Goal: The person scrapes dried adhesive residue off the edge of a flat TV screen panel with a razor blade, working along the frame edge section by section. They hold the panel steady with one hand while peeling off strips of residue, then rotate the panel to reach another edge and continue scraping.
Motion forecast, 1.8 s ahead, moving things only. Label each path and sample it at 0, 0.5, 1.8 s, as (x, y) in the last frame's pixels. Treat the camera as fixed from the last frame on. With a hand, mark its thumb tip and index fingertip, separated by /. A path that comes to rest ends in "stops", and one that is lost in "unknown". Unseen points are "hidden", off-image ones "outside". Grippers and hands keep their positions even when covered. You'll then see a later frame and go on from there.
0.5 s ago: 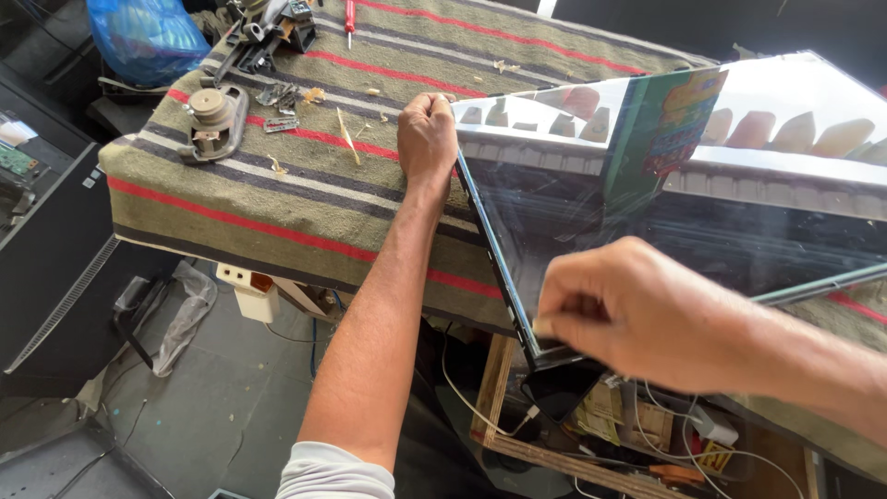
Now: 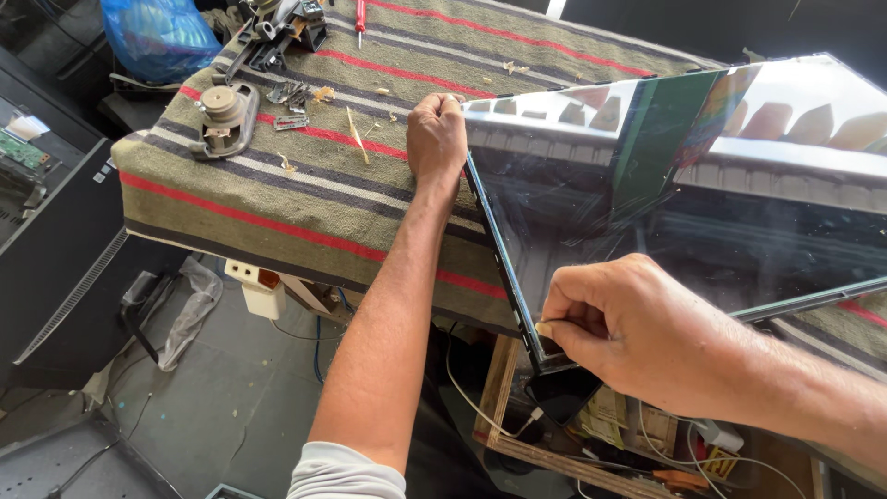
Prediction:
small razor blade: (543, 330) (547, 315) (587, 300)
right hand: (547, 335)/(563, 334) (552, 318)/(566, 328) (578, 301)/(587, 280)

